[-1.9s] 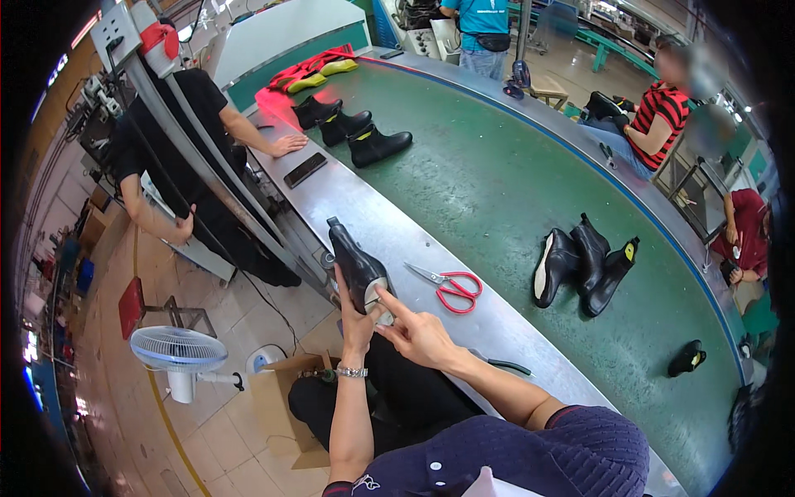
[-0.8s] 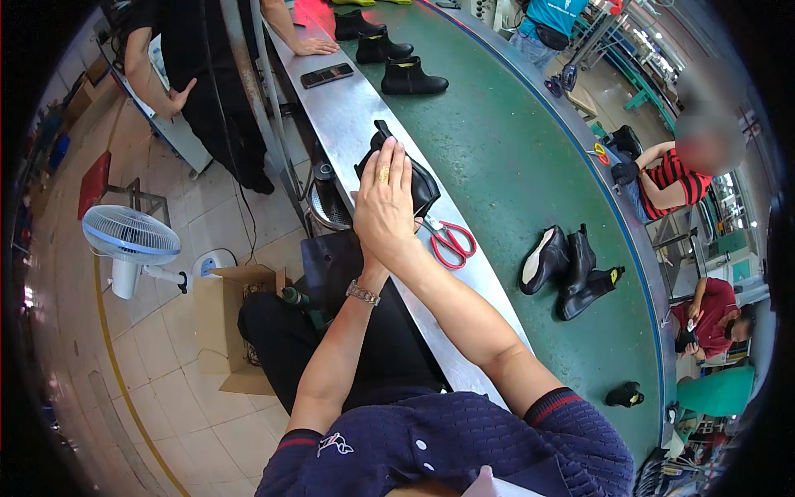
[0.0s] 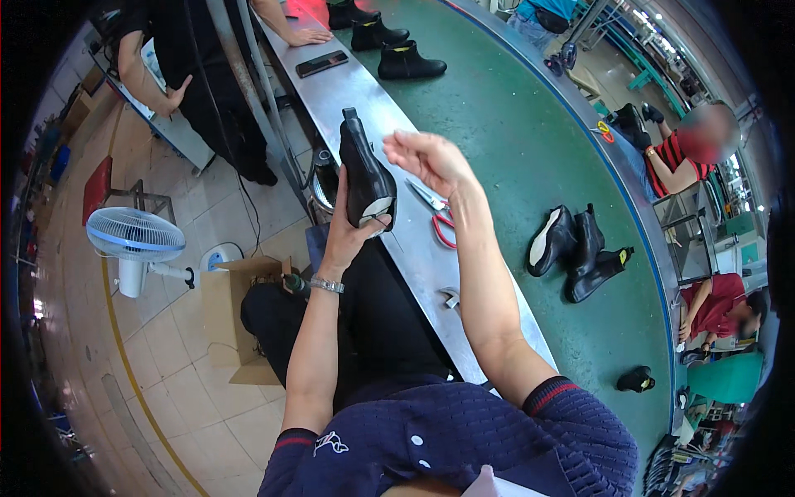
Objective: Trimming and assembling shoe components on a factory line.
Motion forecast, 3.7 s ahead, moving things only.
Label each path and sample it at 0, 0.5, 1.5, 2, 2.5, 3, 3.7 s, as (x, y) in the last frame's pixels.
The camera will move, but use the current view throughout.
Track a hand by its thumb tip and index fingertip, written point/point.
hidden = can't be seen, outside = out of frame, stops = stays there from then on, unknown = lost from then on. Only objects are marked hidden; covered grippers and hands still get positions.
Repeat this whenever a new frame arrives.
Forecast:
black ankle boot with white insole: (366, 180) (324, 222) (292, 337) (305, 323) (298, 319) (300, 322) (309, 326)
green-handled lasting pliers: (453, 299) (460, 303) (471, 309) (399, 308) (292, 284) (292, 281) (257, 280)
left hand: (389, 221)/(345, 166) (338, 249)/(328, 232) (273, 324)/(279, 316) (293, 307)/(289, 292) (276, 284)/(277, 266) stops
right hand: (396, 139)/(381, 147) (363, 252)/(361, 258) (472, 322)/(479, 293) (404, 323)/(401, 296) (303, 301)/(302, 273) (327, 304)/(310, 268) (298, 285)/(264, 249)

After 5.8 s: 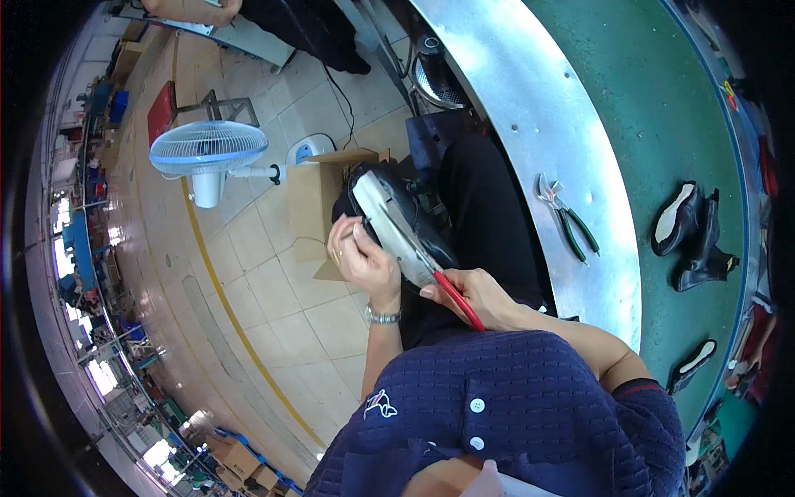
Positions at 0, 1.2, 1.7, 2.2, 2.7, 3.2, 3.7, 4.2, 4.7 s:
black ankle boot with white insole: (397, 226) (443, 125) (448, 123) (437, 142) (422, 146) (428, 144) (432, 139) stops
red-handled scissors: (437, 276) (559, 151) stops
green-handled lasting pliers: (563, 214) (563, 211) (497, 142) (480, 137) (457, 99) (480, 104) (465, 116) (461, 155) (439, 108)
left hand: (363, 226)/(362, 227) (437, 102)/(427, 99) (450, 140)/(423, 114) (450, 164)/(427, 123) (441, 155)/(429, 125) (439, 155)/(430, 128) (446, 151)/(429, 126) (417, 150)/(396, 114) (427, 166)/(412, 134)
right hand: (424, 290)/(444, 300) (564, 235)/(576, 214) (497, 154)/(479, 111) (494, 152)/(468, 112) (468, 115)/(445, 67) (479, 115)/(467, 83) (475, 133)/(464, 92) (468, 179)/(454, 143) (455, 143)/(427, 95)

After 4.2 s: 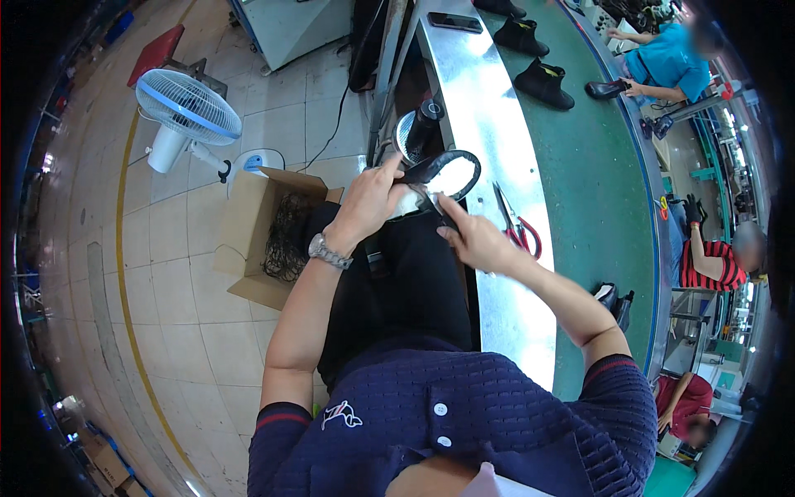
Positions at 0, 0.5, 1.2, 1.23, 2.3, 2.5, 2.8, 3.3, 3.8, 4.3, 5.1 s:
black ankle boot with white insole: (420, 189) (418, 189) (410, 194) (410, 195) (369, 264) (371, 259) (375, 260) (364, 269) (367, 266) stops
green-handled lasting pliers: (441, 211) (442, 165) (415, 191) (413, 189) (360, 275) (364, 276) (372, 278) (333, 229) (353, 246) (351, 269) (332, 307)
left hand: (404, 195)/(398, 157) (404, 212)/(404, 179) (383, 220)/(383, 183) (382, 222)/(382, 184) (347, 278)/(346, 282) (352, 280)/(349, 262) (353, 245)/(361, 223) (363, 254)/(353, 225) (360, 273)/(355, 237) (355, 283)/(365, 256) (367, 294)/(347, 252)
right hand: (442, 232)/(436, 199) (445, 198)/(440, 151) (424, 209)/(416, 163) (426, 209)/(415, 162) (402, 288)/(371, 257) (404, 290)/(369, 262) (404, 288)/(368, 260) (378, 236)/(334, 207) (394, 259)/(353, 229) (387, 279)/(349, 251) (376, 298)/(320, 282)

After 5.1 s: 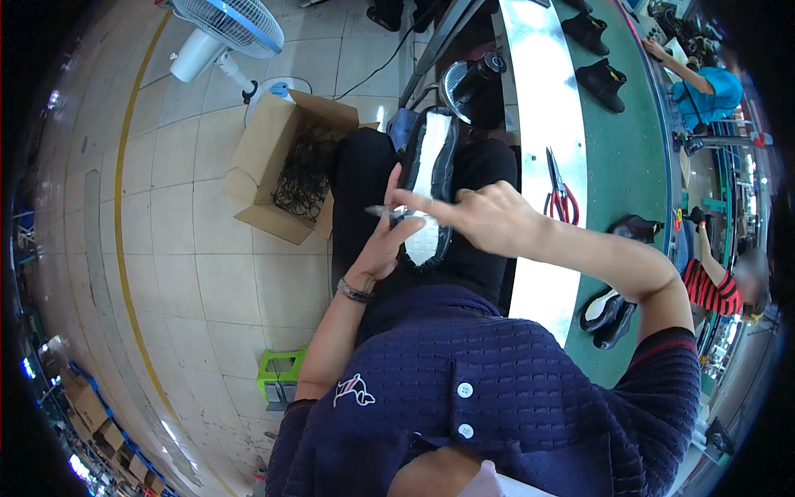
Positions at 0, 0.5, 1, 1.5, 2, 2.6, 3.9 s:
black ankle boot with white insole: (429, 186) (427, 189) (426, 180) (426, 196) (600, 189) (635, 214) (635, 214)
black ankle boot with white insole: (601, 84) (601, 84) (601, 84) (601, 84) (601, 84) (601, 84) (531, 168)
green-handled lasting pliers: (410, 214) (402, 279) (426, 224) (541, 261) (604, 269) stops
left hand: (419, 219)/(398, 174) (428, 263)/(420, 211) (420, 253)/(422, 222) (417, 203)/(408, 172) (533, 217)/(529, 149) (377, 165)/(362, 134) (563, 231)/(587, 143)
right hand: (442, 220)/(389, 189) (440, 266)/(384, 261) (456, 228)/(421, 188) (521, 276)/(541, 254) (589, 220)/(604, 202) (528, 156)/(526, 148) (665, 147)/(657, 171)

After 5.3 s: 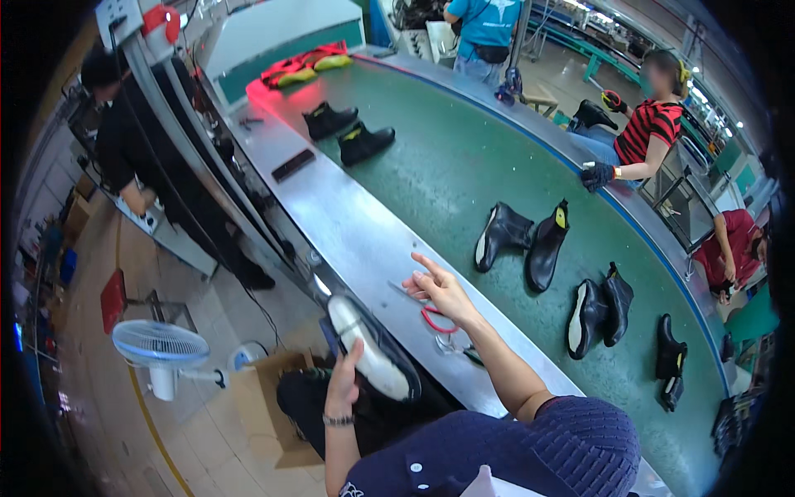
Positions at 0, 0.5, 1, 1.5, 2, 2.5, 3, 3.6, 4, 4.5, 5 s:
black ankle boot with white insole: (373, 349) (327, 408) (321, 405) (318, 400) (320, 396) (322, 398) (324, 401) (322, 400) (325, 400) (328, 397) (346, 395)
green-handled lasting pliers: (465, 352) (465, 352) (465, 352) (465, 352) (465, 352) (465, 352) (465, 352) (465, 352) (465, 352) (465, 352) (410, 364)
left hand: (353, 341)/(359, 334) (295, 411)/(312, 410) (289, 392)/(307, 388) (295, 391)/(309, 386) (296, 390)/(310, 385) (296, 392)/(309, 387) (297, 396)/(309, 391) (298, 395)/(309, 389) (304, 393)/(312, 387) (304, 394)/(310, 395) (282, 383)/(281, 371)
right hand: (415, 276)/(410, 261) (440, 349)/(439, 325) (499, 436)/(456, 435) (339, 278)/(315, 249) (364, 272)/(352, 256) (393, 358)/(387, 360) (391, 358)/(388, 360) (377, 374)/(371, 376) (394, 491)/(389, 491) (421, 354)/(417, 330) (414, 376)/(407, 352)

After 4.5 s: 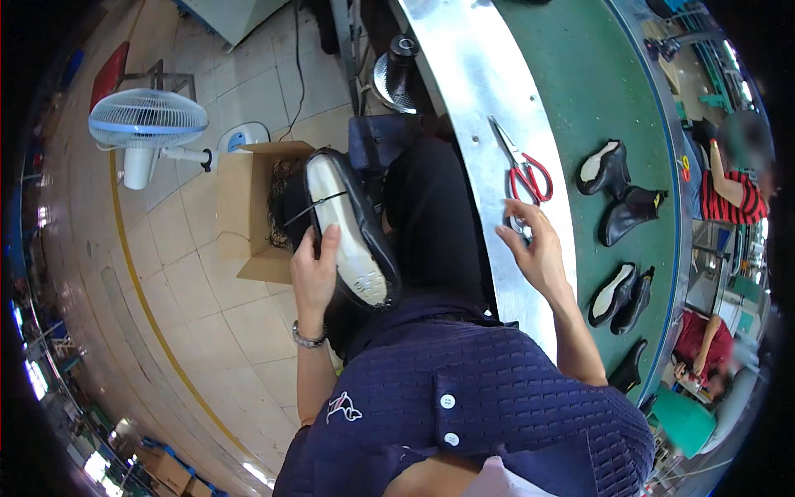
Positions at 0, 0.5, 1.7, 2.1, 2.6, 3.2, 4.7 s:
red-handled scissors: (522, 165) (522, 165) (522, 165) (522, 165) (522, 165) (522, 165) (421, 260)
green-handled lasting pliers: (523, 231) (485, 242) (352, 176) (322, 159) (316, 159) (505, 97) (497, 110)
left hand: (332, 226)/(332, 224) (307, 204)/(307, 184) (325, 200)/(330, 176) (325, 195)/(326, 182) (322, 193)/(318, 176) (319, 199)/(328, 161) (336, 207)/(314, 190)
right hand: (503, 238)/(513, 209) (482, 259)/(476, 221) (396, 212)/(369, 158) (371, 189)/(336, 128) (355, 188)/(320, 133) (507, 116)/(509, 91) (420, 269)/(435, 294)

